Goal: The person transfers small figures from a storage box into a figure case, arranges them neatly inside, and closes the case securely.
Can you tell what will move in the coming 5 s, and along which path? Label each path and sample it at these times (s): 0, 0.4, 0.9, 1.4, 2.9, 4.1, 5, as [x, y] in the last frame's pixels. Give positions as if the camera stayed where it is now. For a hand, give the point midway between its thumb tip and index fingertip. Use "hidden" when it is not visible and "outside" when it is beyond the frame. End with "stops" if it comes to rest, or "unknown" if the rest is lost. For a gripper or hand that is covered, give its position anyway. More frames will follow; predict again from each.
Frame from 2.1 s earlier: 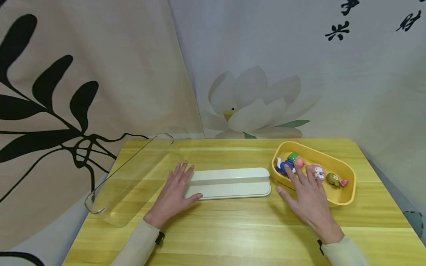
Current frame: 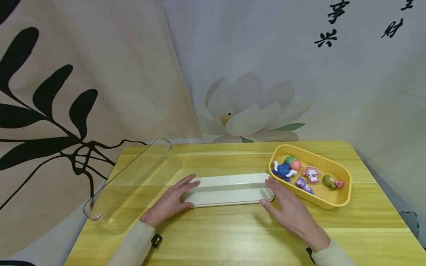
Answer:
pink figure with white and green hat: [311, 174] [311, 174] [311, 174] [311, 174] [312, 173] [314, 170] [267, 181]
right hand: [260, 189] [280, 181] [299, 175] [311, 170] [306, 172] [307, 169] [261, 181]

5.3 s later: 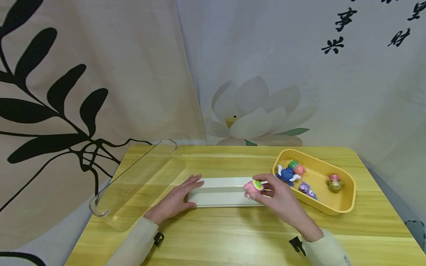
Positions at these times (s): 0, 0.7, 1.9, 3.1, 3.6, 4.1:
pink figure with white and green hat: [253, 188] [216, 191] [199, 195] stops
right hand: [247, 187] [209, 190] [193, 195] [232, 179] [263, 175] [282, 172]

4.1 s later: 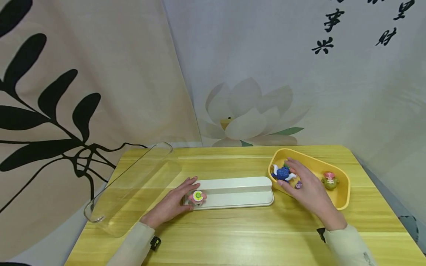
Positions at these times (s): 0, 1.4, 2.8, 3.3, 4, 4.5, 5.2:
blue Stitch figure: [283, 174] [282, 173] [284, 173] [289, 168] [283, 168] [262, 174] [228, 190]
right hand: [277, 171] [275, 173] [276, 173] [284, 167] [281, 165] [262, 172] [226, 186]

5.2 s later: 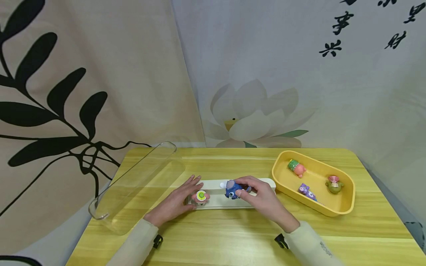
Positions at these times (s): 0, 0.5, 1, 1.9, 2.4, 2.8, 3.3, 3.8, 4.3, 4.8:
blue Stitch figure: [233, 191] [221, 196] [222, 197] [224, 198] [224, 196] stops
right hand: [230, 187] [218, 193] [217, 195] [218, 196] [221, 194] [220, 194] [218, 192] [228, 186] [258, 179] [289, 175]

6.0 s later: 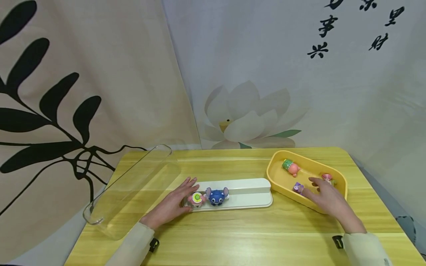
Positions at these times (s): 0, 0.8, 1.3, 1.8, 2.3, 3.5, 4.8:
purple rabbit figure: [300, 188] [301, 189] [302, 189] [303, 185] [306, 180] [279, 181] [239, 194]
right hand: [301, 184] [300, 191] [300, 192] [299, 188] [299, 178] [275, 181] [234, 193]

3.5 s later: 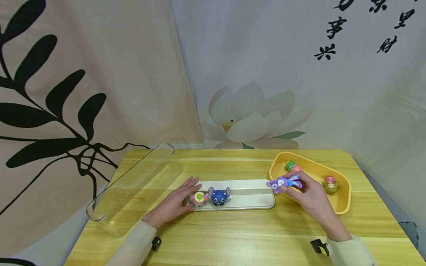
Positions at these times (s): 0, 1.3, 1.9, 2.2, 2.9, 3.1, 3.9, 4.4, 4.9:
purple rabbit figure: [282, 183] [242, 195] [237, 196] stops
right hand: [278, 182] [236, 194] [232, 194] [231, 192] [248, 186] [259, 184] [299, 175] [299, 166] [296, 162]

